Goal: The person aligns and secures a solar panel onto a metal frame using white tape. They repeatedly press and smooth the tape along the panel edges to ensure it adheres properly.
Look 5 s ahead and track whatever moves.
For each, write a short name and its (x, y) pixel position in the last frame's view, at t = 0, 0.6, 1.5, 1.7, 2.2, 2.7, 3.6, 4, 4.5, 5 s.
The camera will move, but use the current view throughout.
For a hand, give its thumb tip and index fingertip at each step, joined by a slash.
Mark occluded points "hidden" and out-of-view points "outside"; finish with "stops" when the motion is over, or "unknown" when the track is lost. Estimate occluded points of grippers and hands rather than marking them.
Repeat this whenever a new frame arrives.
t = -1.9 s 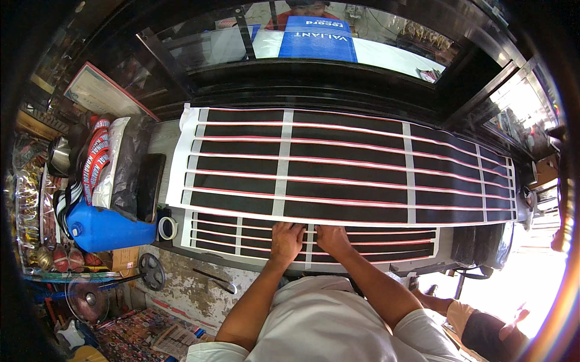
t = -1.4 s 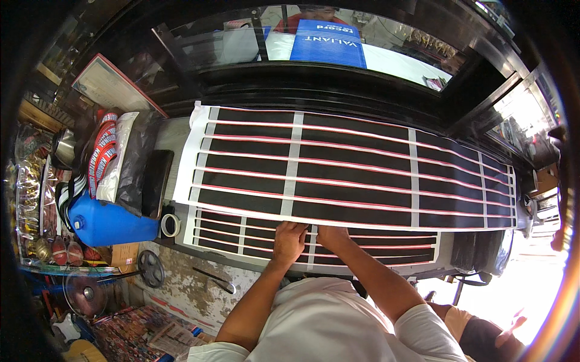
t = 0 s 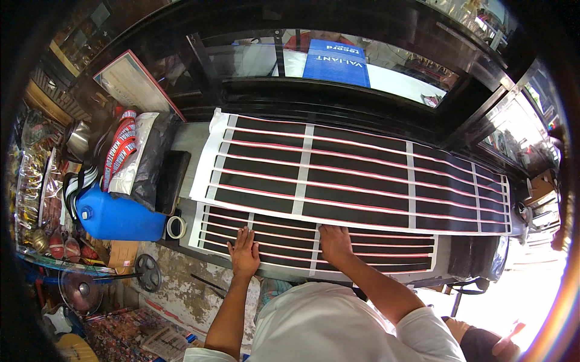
left hand: (256, 244)/(252, 230) (265, 236)/(259, 219) (269, 239)/(254, 221) (268, 238)/(253, 221) (268, 239)/(253, 223) (268, 240)/(253, 224) (267, 239)/(251, 220) (266, 239)/(251, 224) (297, 247)/(288, 229) (311, 241)/(306, 229)
right hand: (325, 243)/(323, 231) (422, 248)/(428, 244) (426, 229)/(434, 223) (426, 231)/(435, 226) (428, 227)/(437, 222) (428, 227)/(438, 220) (424, 232)/(436, 225) (421, 232)/(429, 227) (330, 241)/(330, 231) (330, 236)/(330, 234)

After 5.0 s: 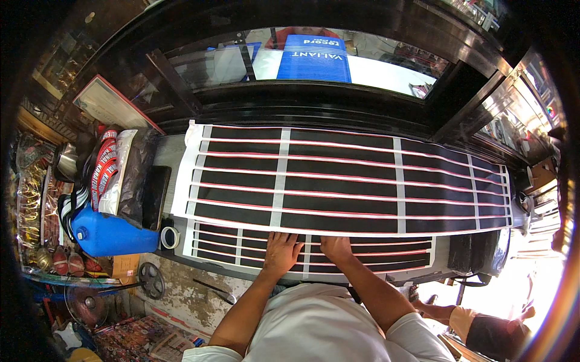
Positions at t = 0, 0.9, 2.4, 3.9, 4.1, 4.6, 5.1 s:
left hand: (303, 244)/(297, 231) (306, 245)/(299, 234) (304, 232)/(308, 220) (328, 216)/(326, 204) (312, 225)/(314, 211) (249, 232)/(241, 225) (245, 229)/(235, 219)
right hand: (323, 237)/(323, 234) (321, 234)/(322, 229) (321, 236)/(318, 225) (322, 235)/(319, 225) (326, 236)/(325, 226) (397, 256)/(395, 245) (397, 254)/(397, 243)

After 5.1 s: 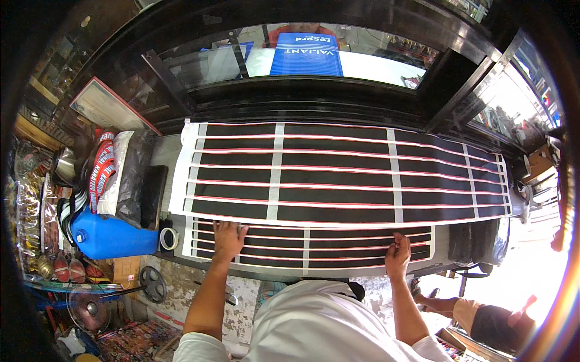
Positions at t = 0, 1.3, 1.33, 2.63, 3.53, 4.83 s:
left hand: (242, 228)/(233, 219) (190, 205)/(182, 205) (189, 205)/(182, 204) (244, 264)/(233, 248) stops
right hand: (396, 246)/(396, 236) (412, 262)/(415, 246) (412, 261)/(415, 245) (428, 245)/(430, 249) (413, 247)/(413, 246) (436, 243)/(439, 240)

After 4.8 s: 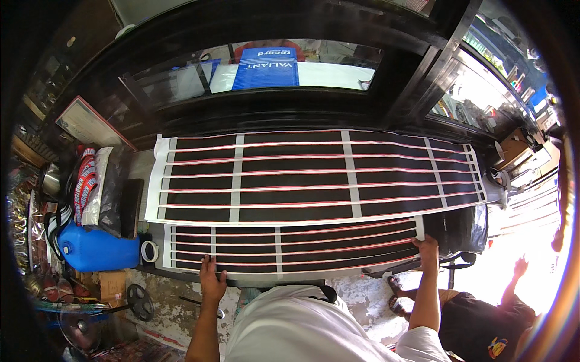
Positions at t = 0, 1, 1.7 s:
right hand: (414, 239)/(417, 237) (427, 244)/(429, 239) (414, 236)/(413, 236)

